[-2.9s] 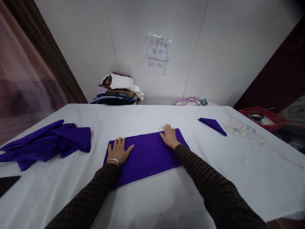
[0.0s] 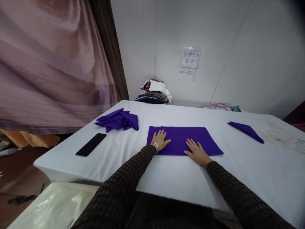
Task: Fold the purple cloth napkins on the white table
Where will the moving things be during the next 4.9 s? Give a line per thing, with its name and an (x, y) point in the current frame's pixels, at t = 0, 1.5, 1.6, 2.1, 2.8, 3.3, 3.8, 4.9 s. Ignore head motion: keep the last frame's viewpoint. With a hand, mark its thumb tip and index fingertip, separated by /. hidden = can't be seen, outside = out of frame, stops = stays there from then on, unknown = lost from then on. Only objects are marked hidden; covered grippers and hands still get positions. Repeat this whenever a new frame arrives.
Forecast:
left hand: (170, 140)/(166, 133) (160, 135)/(157, 128) (160, 135)/(157, 128) (160, 136)/(158, 130) (160, 136)/(157, 130) (160, 136)/(157, 130) (160, 136)/(157, 130) (164, 133)/(161, 129)
right hand: (185, 151)/(185, 141) (209, 127)/(209, 128) (209, 128)/(208, 129) (206, 127)/(205, 128) (208, 127)/(206, 128) (192, 127)/(194, 123) (195, 128)/(199, 125) (209, 145)/(212, 139)

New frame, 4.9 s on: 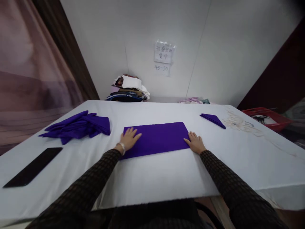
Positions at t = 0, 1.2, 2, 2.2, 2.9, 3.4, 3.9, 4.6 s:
left hand: (140, 134)/(138, 130) (129, 134)/(127, 134) (126, 133)/(125, 132) (126, 134)/(124, 131) (137, 134)/(135, 129) (137, 135)/(135, 130) (137, 134)/(133, 129) (124, 154)/(119, 156)
right hand: (185, 138)/(188, 133) (188, 137)/(188, 132) (171, 140)/(171, 132) (173, 141)/(173, 136) (158, 138)/(160, 131) (154, 129)/(158, 124) (178, 131)/(181, 127) (195, 142)/(195, 143)

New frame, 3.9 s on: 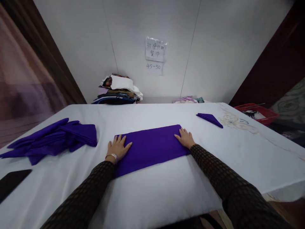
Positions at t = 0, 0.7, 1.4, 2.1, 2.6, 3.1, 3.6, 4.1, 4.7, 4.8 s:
left hand: (130, 142)/(125, 136) (115, 169)/(108, 172) (115, 166)/(111, 167) (113, 168)/(112, 171) (153, 167)/(150, 154) (152, 168)/(148, 155) (149, 168)/(148, 155) (152, 169)/(147, 155) (117, 182)/(106, 169) (115, 176)/(102, 166)
right hand: (175, 134)/(179, 129) (195, 146)/(194, 147) (195, 147)/(195, 149) (197, 149)/(195, 149) (154, 166)/(151, 154) (184, 162)/(183, 149) (145, 173)/(147, 155) (188, 157)/(188, 146) (189, 159)/(189, 148) (189, 159)/(189, 148)

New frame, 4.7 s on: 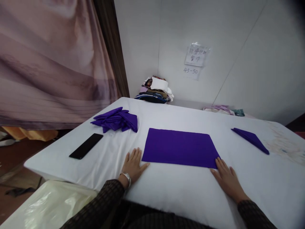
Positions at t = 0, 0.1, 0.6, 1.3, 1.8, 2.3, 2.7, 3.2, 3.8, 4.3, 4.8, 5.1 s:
left hand: (148, 163)/(141, 150) (148, 158)/(140, 147) (163, 138)/(157, 131) (161, 139)/(156, 131) (162, 138)/(157, 131) (162, 137)/(157, 130) (168, 151)/(167, 143) (170, 155)/(164, 144) (173, 153)/(171, 144) (143, 151)/(139, 144) (149, 146)/(146, 141) (149, 146)/(147, 141)
right hand: (213, 171)/(215, 160) (213, 171)/(215, 160) (213, 167)/(214, 158) (163, 136)/(165, 131) (203, 135)/(208, 133) (156, 158)/(160, 146) (158, 159)/(157, 147) (212, 159)/(215, 152) (172, 151)/(172, 142) (225, 164)/(226, 158) (200, 165)/(199, 156) (202, 167)/(201, 157)

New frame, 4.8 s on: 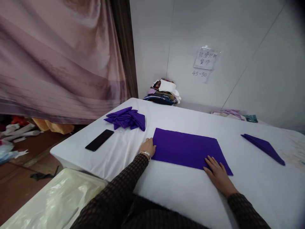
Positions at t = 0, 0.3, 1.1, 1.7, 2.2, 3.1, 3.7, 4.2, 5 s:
purple cloth napkin: (187, 149) (186, 149) (183, 148) (189, 155) (202, 155) (203, 155) (203, 155) (201, 154) (199, 152)
left hand: (155, 145)/(152, 140) (155, 144)/(153, 140) (159, 146)/(152, 137) (173, 161)/(169, 145) (191, 178)/(195, 170) (185, 140)/(183, 136) (183, 138)/(184, 135) (183, 137)/(184, 134) (183, 135)/(183, 133)
right hand: (205, 168)/(204, 159) (207, 170)/(206, 160) (161, 167)/(163, 149) (172, 183)/(173, 164) (219, 158)/(220, 156) (221, 158)/(221, 154) (224, 159)/(224, 157) (228, 160)/(230, 158) (229, 164)/(228, 160)

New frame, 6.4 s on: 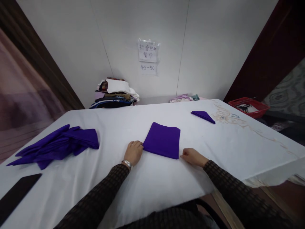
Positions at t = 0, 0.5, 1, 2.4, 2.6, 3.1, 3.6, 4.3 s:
purple cloth napkin: (163, 140) (161, 140) (158, 144) (157, 147) stops
left hand: (142, 149)/(145, 150) (165, 157)/(168, 152) (140, 153)/(146, 151) (153, 137)/(147, 132) (153, 137)/(147, 132) (152, 138)/(148, 132) (152, 138)/(148, 132) (145, 136)/(139, 132)
right hand: (182, 156)/(184, 158) (164, 141)/(162, 136) (170, 154)/(169, 148) (156, 134)/(158, 128) (163, 130)/(166, 126) (149, 137)/(150, 131) (150, 137)/(151, 130) (158, 133)/(161, 127)

